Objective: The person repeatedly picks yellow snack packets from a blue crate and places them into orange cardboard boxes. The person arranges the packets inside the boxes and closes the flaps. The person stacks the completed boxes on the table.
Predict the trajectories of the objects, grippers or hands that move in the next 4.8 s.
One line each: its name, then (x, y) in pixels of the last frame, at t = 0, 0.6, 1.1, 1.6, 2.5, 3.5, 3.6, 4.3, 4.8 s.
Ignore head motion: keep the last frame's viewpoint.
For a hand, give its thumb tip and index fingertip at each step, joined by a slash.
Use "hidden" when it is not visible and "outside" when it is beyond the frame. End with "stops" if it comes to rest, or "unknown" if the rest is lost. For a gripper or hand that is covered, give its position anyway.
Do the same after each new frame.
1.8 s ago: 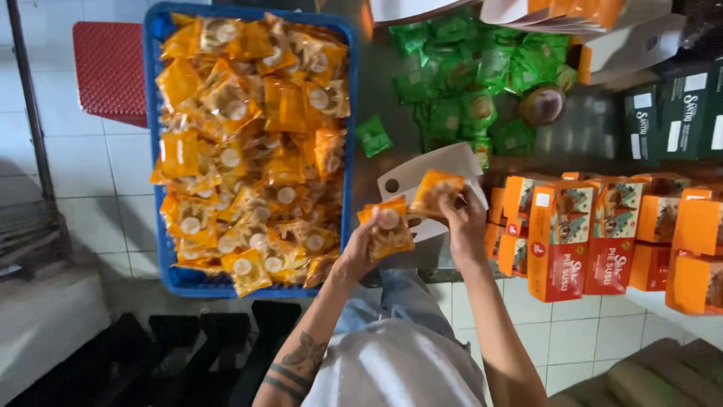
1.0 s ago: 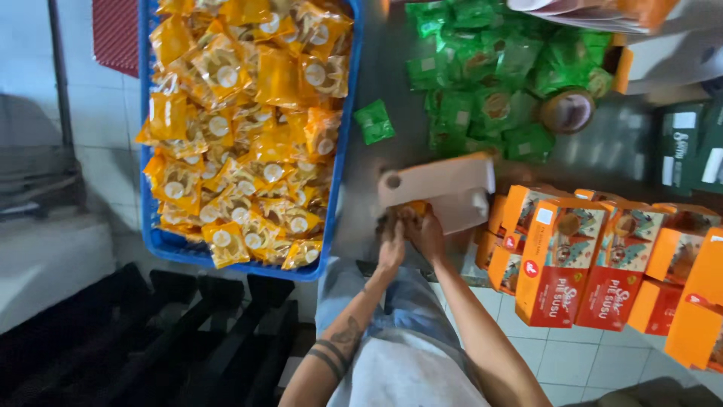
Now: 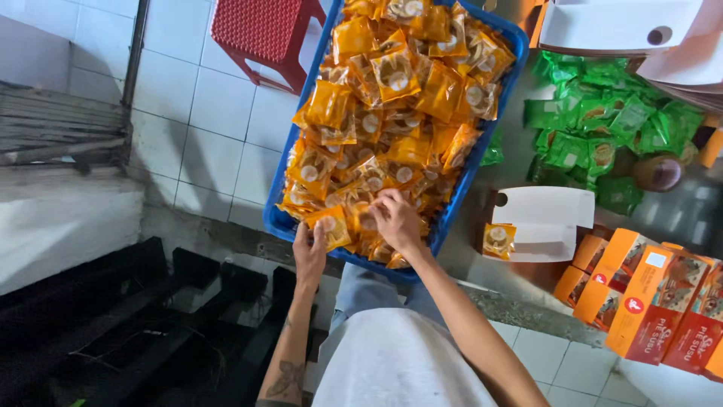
yellow snack packets: (329, 228) (352, 203) (470, 224) (521, 268) (527, 236) (523, 238) (530, 236) stops
yellow snack packet: hidden (407, 200) (497, 230) hidden hidden hidden hidden hidden hidden
yellow snack packets: hidden hidden hidden hidden hidden hidden hidden (426, 167) (329, 167)
left hand: (319, 228)/(319, 234) (332, 197)/(353, 191) (478, 213)/(476, 206) (508, 236)/(493, 239) (500, 258)/(522, 238) (508, 260)/(532, 235) (507, 258)/(530, 230) (418, 205)/(418, 191) (345, 185)/(337, 169)
right hand: (368, 213)/(374, 214) (423, 201)/(422, 208) (480, 242)/(527, 216) (527, 266)/(529, 284) (525, 239)/(539, 236) (511, 266)/(551, 238) (512, 251)/(551, 228) (449, 169)/(449, 170) (399, 94)/(418, 104)

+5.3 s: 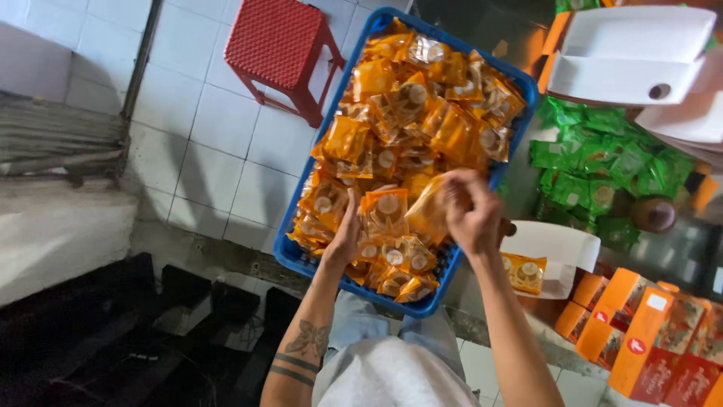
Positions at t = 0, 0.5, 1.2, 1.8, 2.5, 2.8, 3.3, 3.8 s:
orange Pie Susu cardboard box: (546, 261) (546, 261) (539, 256) (543, 245) (549, 252) (535, 260) (519, 259) (519, 258)
yellow snack packets: (384, 211) (477, 252) (567, 284) (565, 261) hidden hidden hidden hidden
yellow snack packet: (430, 209) (493, 259) hidden hidden hidden hidden hidden hidden
left hand: (352, 195)/(359, 198) (460, 233)/(466, 236) (526, 257)/(502, 234) (505, 220)/(519, 205) (508, 226)/(532, 211) (497, 235)/(516, 226) (500, 248)/(515, 238) (514, 275)/(531, 241)
right hand: (445, 186)/(443, 185) (493, 265)/(495, 269) (559, 284)/(565, 287) (548, 281)/(574, 273) (536, 277)/(551, 257) (569, 297)/(599, 271) (535, 306)/(548, 274) (513, 282)/(550, 261)

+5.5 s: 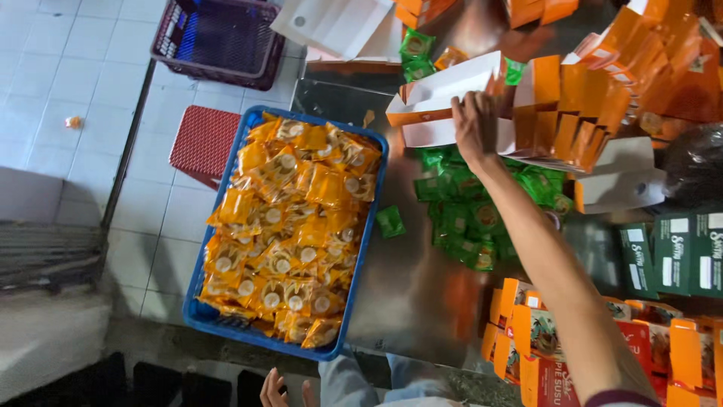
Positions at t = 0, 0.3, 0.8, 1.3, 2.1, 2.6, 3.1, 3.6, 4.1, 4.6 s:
orange Pie Susu cardboard box: (447, 90) (424, 193) (458, 270) (458, 270) (458, 270) (458, 270) (458, 270) (458, 270) (458, 270) (456, 288)
yellow snack packets: hidden hidden (310, 235) (300, 255) (258, 249) (240, 256) (254, 258) (281, 263) (396, 279) (439, 291)
yellow snack packet: hidden hidden hidden hidden hidden hidden (325, 223) (321, 244) (397, 286) hidden
right hand: (461, 113)/(456, 111) (476, 173)/(466, 177) (334, 260)/(331, 251) (315, 256)/(315, 256) (263, 245)/(280, 253) (252, 279)/(254, 269) (297, 222)/(314, 227) (335, 253)/(336, 256) (414, 278)/(420, 276) (440, 295)/(455, 287)

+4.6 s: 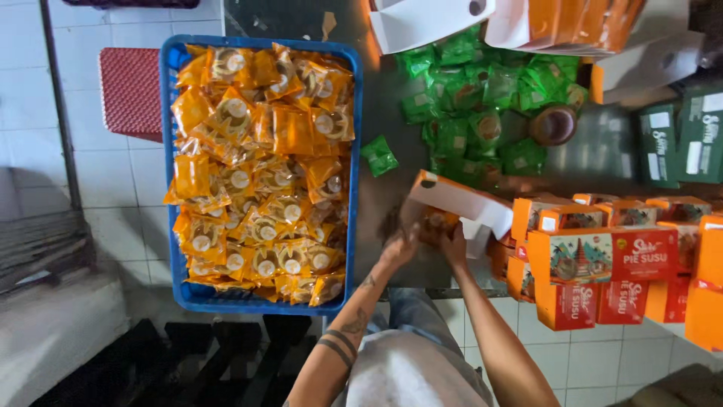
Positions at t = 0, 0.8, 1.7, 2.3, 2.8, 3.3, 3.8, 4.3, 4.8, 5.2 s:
yellow snack packets: (436, 225) (409, 229) stops
yellow snack packets: hidden hidden (248, 247) (288, 233) (356, 234) (414, 248) (430, 241) (418, 233) (418, 231) (421, 224)
yellow snack packets: hidden hidden hidden hidden (392, 236) (436, 227) (440, 231) (474, 223) (471, 233) (466, 225)
left hand: (417, 228)/(410, 206) (274, 235)/(258, 217) (233, 237)/(244, 228) (266, 226)/(287, 213) (340, 211)/(371, 212) (420, 230)/(429, 229) (424, 224)/(435, 215) (404, 229)/(417, 233) (406, 231)/(420, 233) (441, 241)/(431, 221)
right hand: (438, 227)/(453, 213) (293, 222)/(287, 194) (292, 271)/(294, 248) (297, 247)/(315, 241) (386, 250)/(395, 220) (429, 237)/(442, 226) (432, 234)/(438, 244) (469, 225)/(473, 221) (483, 236)/(474, 230) (463, 227)/(479, 222)

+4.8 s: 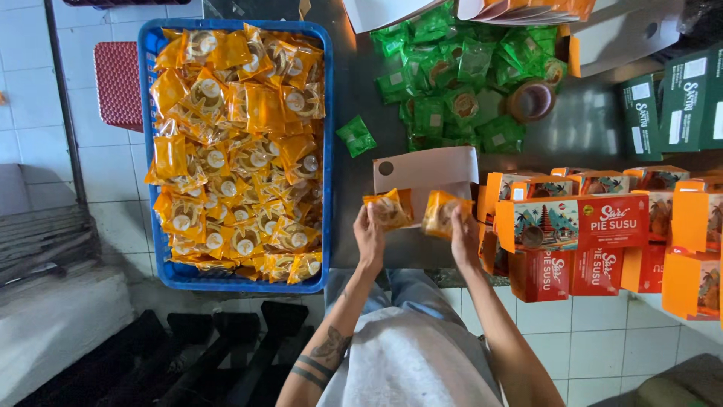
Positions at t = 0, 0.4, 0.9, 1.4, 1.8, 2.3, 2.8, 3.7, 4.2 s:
yellow snack packets: (446, 214) (443, 207) (420, 202) stops
yellow snack packets: hidden hidden hidden hidden (290, 243) (258, 239) (275, 227) (384, 229) (443, 203)
yellow snack packet: hidden hidden hidden hidden hidden (255, 226) (258, 234) (381, 232) hidden
left hand: (376, 210)/(391, 212) (414, 221)/(405, 202) (404, 241)/(403, 213) (320, 268)/(322, 257) (316, 269)/(324, 255) (245, 232)/(250, 218) (259, 247)/(261, 220) (369, 221)/(367, 205) (385, 185)/(361, 173)
right hand: (452, 213)/(447, 209) (435, 206)/(454, 203) (426, 202)/(431, 193) (301, 245)/(302, 222) (303, 237)/(302, 231) (255, 240)/(272, 205) (259, 228)/(282, 241) (376, 238)/(393, 234) (428, 205)/(451, 187)

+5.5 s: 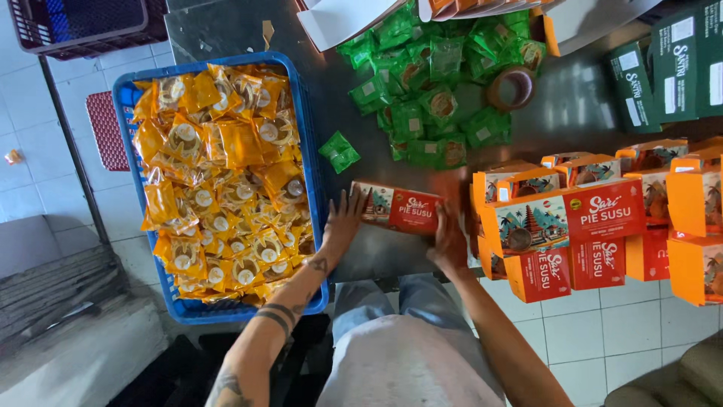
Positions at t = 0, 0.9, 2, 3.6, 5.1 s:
orange Pie Susu cardboard box: (395, 208) (394, 206) (579, 272) hidden (502, 292)
orange Pie Susu cardboard box: (348, 19) (348, 19) (348, 19) outside (363, 242)
left hand: (359, 218)/(366, 195) (398, 232)/(394, 186) (371, 269)/(352, 237) (226, 296)/(210, 289) (224, 272)/(212, 249)
right hand: (424, 240)/(438, 207) (423, 242)/(425, 197) (584, 297)/(558, 253) (395, 32)/(402, 38) (269, 187)/(273, 182)

